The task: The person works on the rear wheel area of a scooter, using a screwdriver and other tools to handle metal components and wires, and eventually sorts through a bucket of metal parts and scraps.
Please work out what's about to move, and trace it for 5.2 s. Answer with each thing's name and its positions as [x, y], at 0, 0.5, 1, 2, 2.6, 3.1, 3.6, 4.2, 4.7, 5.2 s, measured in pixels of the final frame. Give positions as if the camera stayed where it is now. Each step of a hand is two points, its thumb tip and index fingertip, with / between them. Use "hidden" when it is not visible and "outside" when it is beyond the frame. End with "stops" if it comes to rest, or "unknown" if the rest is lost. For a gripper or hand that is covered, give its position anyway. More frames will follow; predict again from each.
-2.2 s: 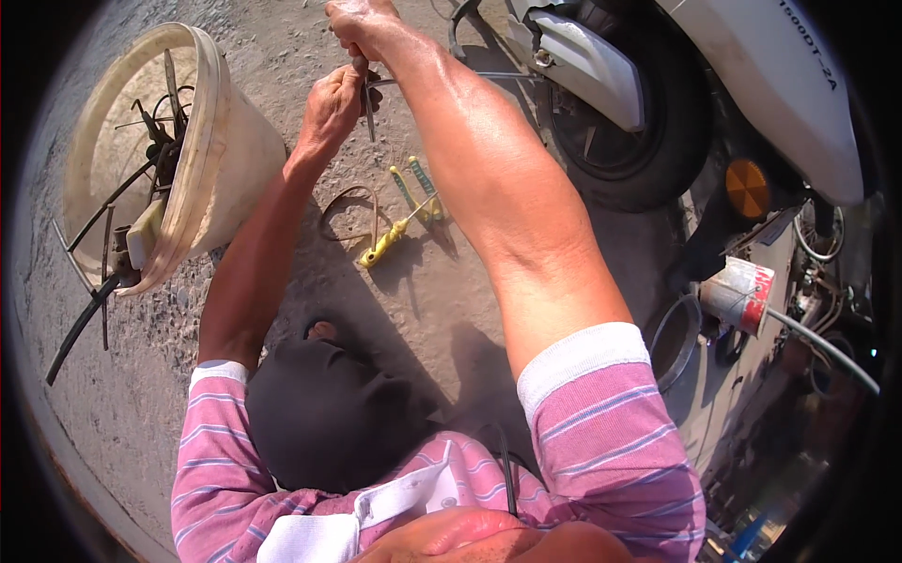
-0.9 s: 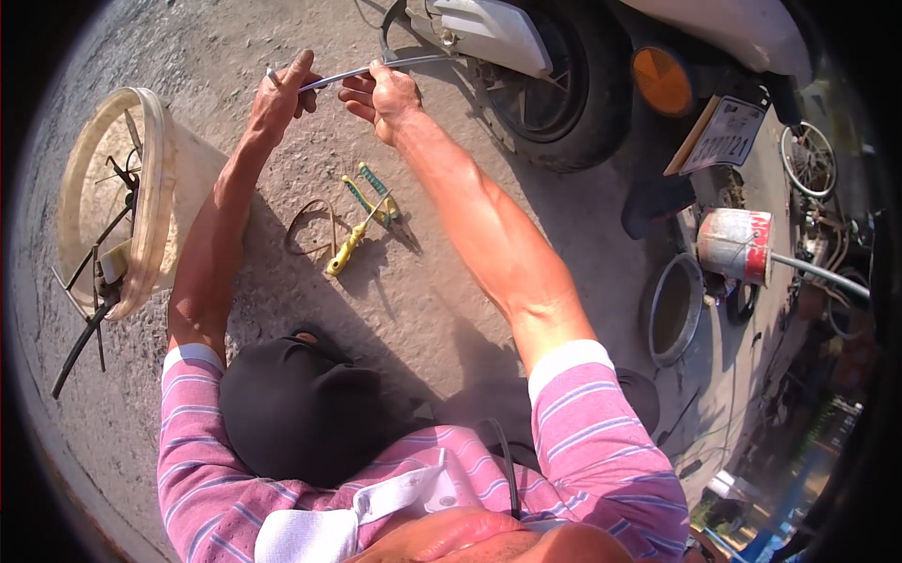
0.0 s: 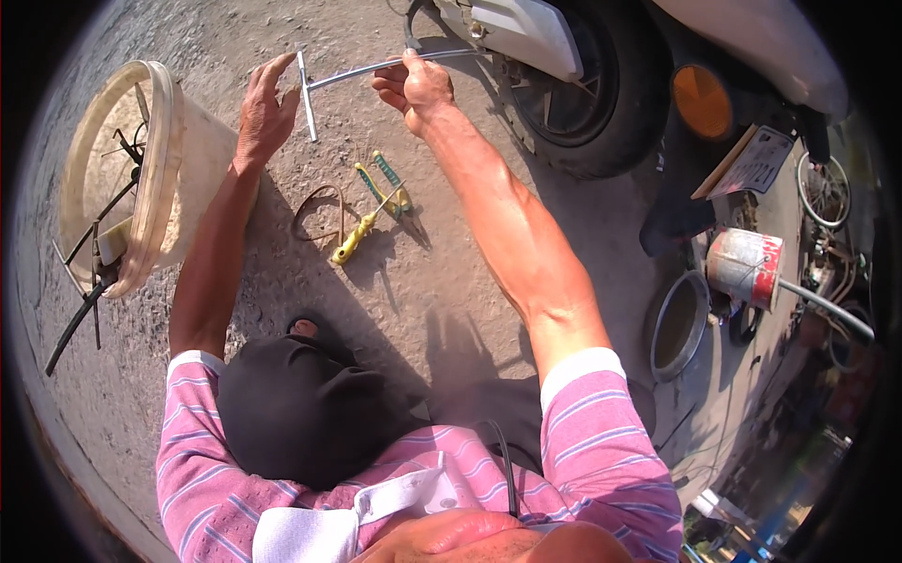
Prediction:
silver T-handle socket wrench: [378, 65] [407, 73] [378, 65] [387, 66] [374, 66] [377, 64] [379, 62] [382, 72] stops
left hand: [312, 77]/[301, 58] [343, 50]/[325, 100] [311, 33]/[315, 70] [332, 44]/[328, 90] [302, 77]/[296, 63] [316, 51]/[317, 90] [302, 49]/[310, 76] [305, 110]/[332, 70] [329, 54]/[325, 84] [294, 50]/[310, 77]

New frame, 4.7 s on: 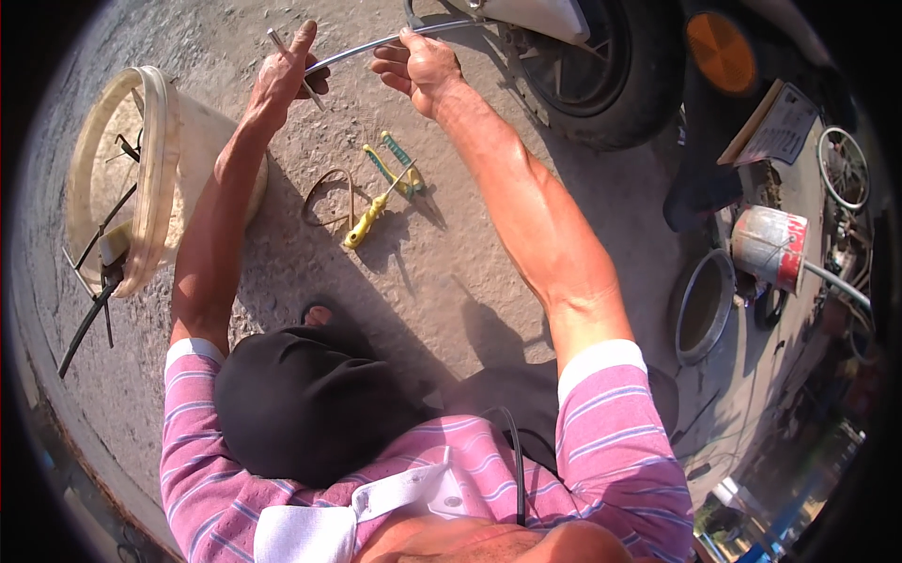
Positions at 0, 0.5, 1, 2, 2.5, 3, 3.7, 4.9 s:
silver T-handle socket wrench: [374, 45] [380, 46] [377, 44] [368, 42] [375, 46] [377, 53] [383, 46] [377, 100]
left hand: [319, 37]/[318, 68] [282, 38]/[303, 63] [298, 79]/[290, 54] [296, 55]/[306, 77] [297, 71]/[308, 82] [290, 74]/[309, 82] [284, 71]/[296, 96] [300, 142]/[306, 155]
right hand: [405, 29]/[387, 41] [403, 31]/[383, 44] [403, 30]/[383, 42] [403, 26]/[383, 38] [407, 27]/[390, 39] [406, 30]/[390, 42] [403, 36]/[390, 45] [389, 83]/[374, 97]

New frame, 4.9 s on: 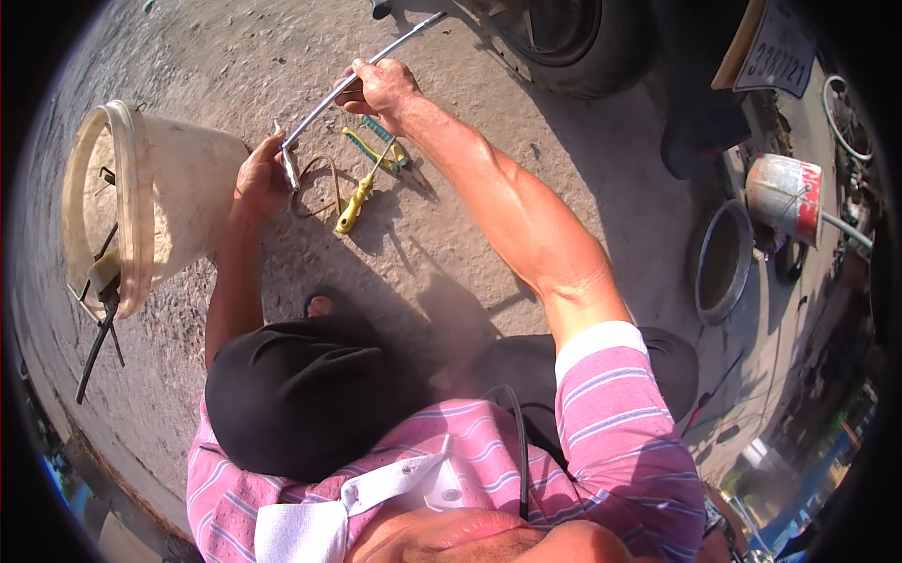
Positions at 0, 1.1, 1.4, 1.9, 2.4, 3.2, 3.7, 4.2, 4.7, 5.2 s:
silver T-handle socket wrench: [350, 80] [484, 203] [470, 213] stops
dark ratchet wrench: hidden [137, 248] [137, 248] [118, 273] hidden [457, 67] [466, 61] [465, 65] [491, 72] [450, 150]
left hand: [282, 135]/[289, 147] [308, 216]/[311, 219] [241, 243]/[243, 233] [118, 268]/[96, 249] unknown
right hand: [361, 62]/[349, 78] [483, 196]/[496, 193] [466, 175]/[475, 176] [431, 171]/[437, 180] [371, 111]/[361, 119] [457, 114]/[447, 142] [457, 91]/[446, 106] [466, 100]/[462, 121] [498, 115]/[490, 136] [459, 172]/[453, 197]

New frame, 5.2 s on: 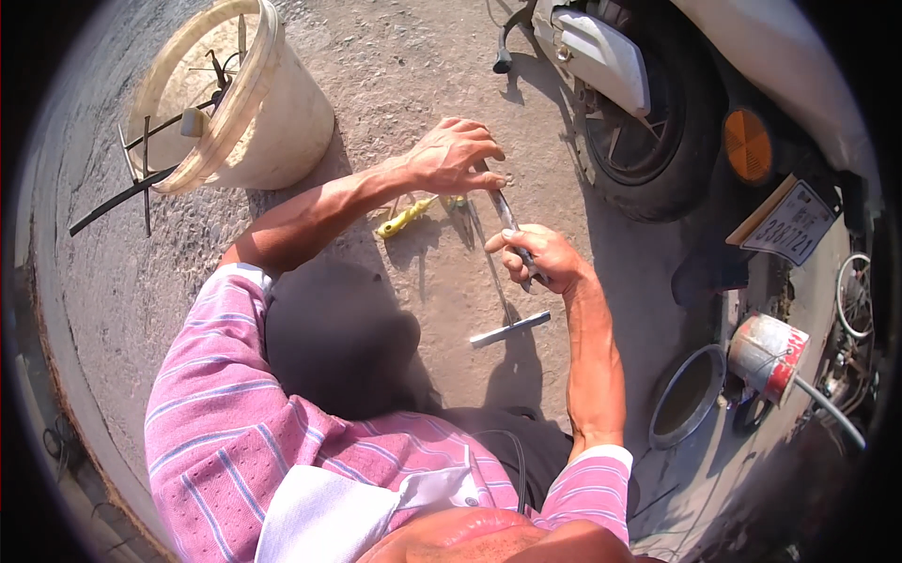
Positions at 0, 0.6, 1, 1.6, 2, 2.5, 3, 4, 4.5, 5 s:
dark ratchet wrench: [503, 211] [364, 231] hidden hidden hidden hidden hidden hidden hidden hidden
rusty combination wrench: hidden [285, 67] [285, 67] [285, 67] [285, 67] [290, 67] [212, 22] [565, 198] [572, 152] [557, 137]
hammer with pale handle: [194, 122] [194, 122] [194, 122] [155, 179] [185, 140] stops
left hand: [499, 183]/[494, 156] [351, 199]/[338, 206] [309, 183]/[313, 185] [289, 180]/[293, 160] [191, 194]/[202, 192] [176, 179]/[182, 170] [209, 196]/[215, 189] [582, 179]/[566, 183] [571, 154]/[554, 157] [565, 148]/[550, 141]
right hand: [508, 233]/[492, 251] [408, 182]/[410, 176] [253, 29]/[254, 25] [162, 220]/[114, 169] [227, 41]/[207, 36] [293, 57]/[302, 56] outside [553, 214]/[541, 217] [547, 180]/[538, 182] [537, 165]/[532, 176]

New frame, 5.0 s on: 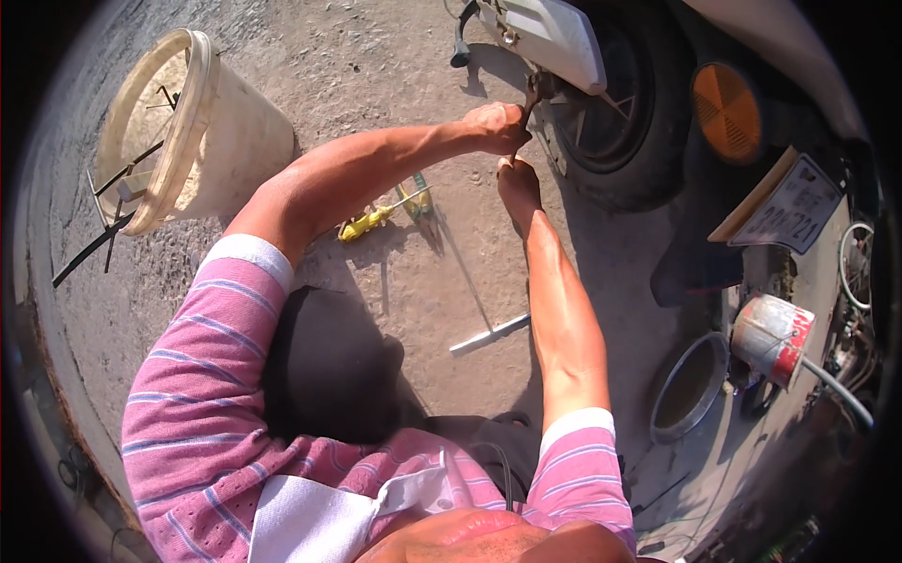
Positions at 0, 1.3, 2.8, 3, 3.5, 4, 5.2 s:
rusty combination wrench: [521, 124] [374, 187] hidden hidden [369, 203] stops
white plastic bucket: [193, 134] [193, 134] [197, 158] [198, 157] [183, 138] [187, 126] [195, 113]
hammer with pale handle: [133, 189] [133, 189] [108, 226] [92, 213] [125, 168] [158, 135] [158, 135]
left hand: [528, 135]/[512, 130] [133, 228]/[116, 204] [112, 247]/[99, 217] [71, 223]/[53, 200] [200, 157]/[200, 151] [234, 132]/[233, 131] [275, 185]/[277, 188]
right hand: [503, 157]/[501, 169] [372, 182]/[389, 171] [235, 152]/[262, 82] [236, 158]/[264, 86] [226, 144]/[266, 74] [226, 137]/[273, 76] [299, 141]/[332, 102]

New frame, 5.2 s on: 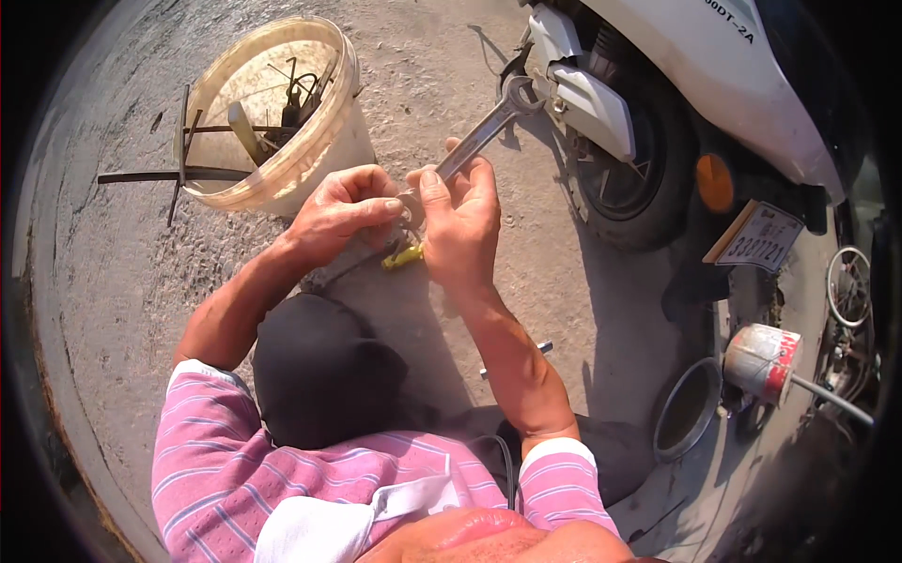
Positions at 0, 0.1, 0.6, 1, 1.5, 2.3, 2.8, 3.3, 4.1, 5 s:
silver open-end wrench: [472, 145] [488, 164] [503, 178] [558, 178] [580, 183] [461, 226] [455, 230] [465, 230] [340, 208] [340, 208]
white plastic bucket: [275, 120] [275, 120] [275, 120] [275, 120] [275, 120] [275, 120] [284, 144] [284, 159] [286, 144] [279, 143]
long dark tire lever: [176, 175] [176, 175] [176, 175] [176, 175] [176, 175] [176, 175] [176, 175] [176, 175] [176, 175] [226, 120]
dark T-handle wrench: [218, 128] [218, 128] [218, 128] [218, 128] [218, 128] [218, 128] [218, 128] [218, 128] [218, 128] [231, 107]
thin rusty T-handle wrench: [183, 166] [183, 166] [183, 166] [183, 166] [183, 166] [183, 166] [183, 166] [183, 166] [183, 166] [191, 192]
left hand: [392, 203]/[385, 206] [417, 214]/[411, 218] [444, 228]/[433, 233] [426, 259]/[421, 260] [423, 252]/[419, 257] [238, 177]/[227, 173] [268, 243]/[251, 234] [272, 264]/[253, 248] [286, 251]/[264, 229] [291, 264]/[266, 226]
right hand: [424, 171]/[443, 146] [450, 189]/[469, 165] [468, 198]/[481, 180] [545, 195]/[536, 185] [571, 205]/[560, 204] [471, 248]/[472, 239] [453, 237]/[456, 226] [454, 236]/[458, 225] [331, 175]/[331, 159] [253, 194]/[264, 167]

